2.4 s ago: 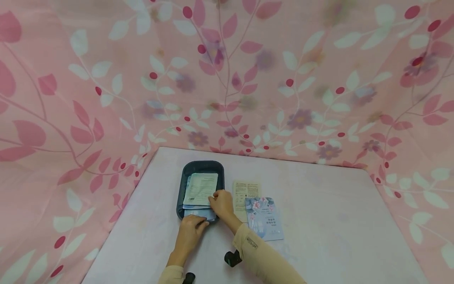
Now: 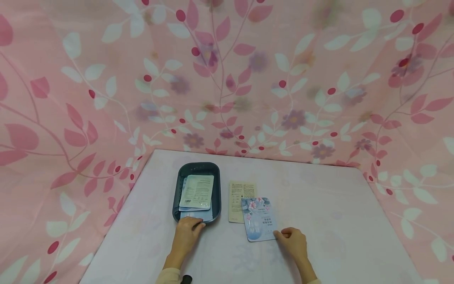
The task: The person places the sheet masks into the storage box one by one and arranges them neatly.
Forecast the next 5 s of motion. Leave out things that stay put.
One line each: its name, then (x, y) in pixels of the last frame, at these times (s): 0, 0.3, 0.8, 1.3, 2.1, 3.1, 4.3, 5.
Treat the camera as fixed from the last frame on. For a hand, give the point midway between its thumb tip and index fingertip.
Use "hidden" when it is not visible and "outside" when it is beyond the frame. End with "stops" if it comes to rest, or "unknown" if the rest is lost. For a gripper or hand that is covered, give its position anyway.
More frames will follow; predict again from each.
blue floral sheet mask packet: (260, 219) (260, 219) (260, 219) (260, 219) (266, 210) (235, 188) (192, 184) (189, 189)
right hand: (279, 235) (277, 236) (276, 239) (276, 238) (273, 213) (242, 187) (195, 179) (191, 187)

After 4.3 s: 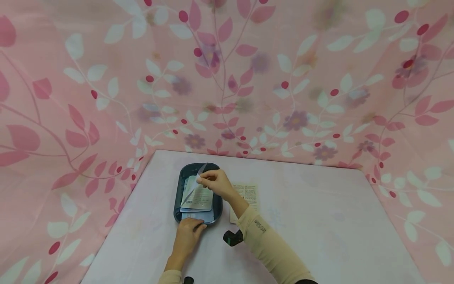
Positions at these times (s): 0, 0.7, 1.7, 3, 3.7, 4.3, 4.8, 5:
blue floral sheet mask packet: (194, 185) (191, 190) (198, 194) stops
right hand: (197, 180) (193, 188) (215, 201) (261, 222) (257, 223) (252, 220) (247, 204) (245, 197)

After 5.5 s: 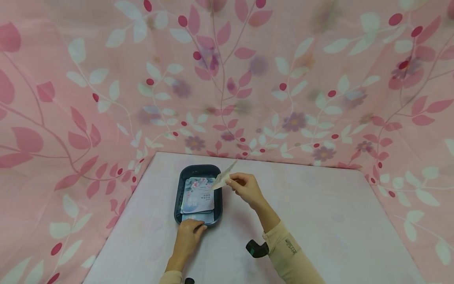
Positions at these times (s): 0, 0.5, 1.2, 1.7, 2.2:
beige sheet mask packet: (223, 177) (198, 187) (195, 194) stops
right hand: (225, 181) (200, 187) (202, 204) (206, 206) (233, 208)

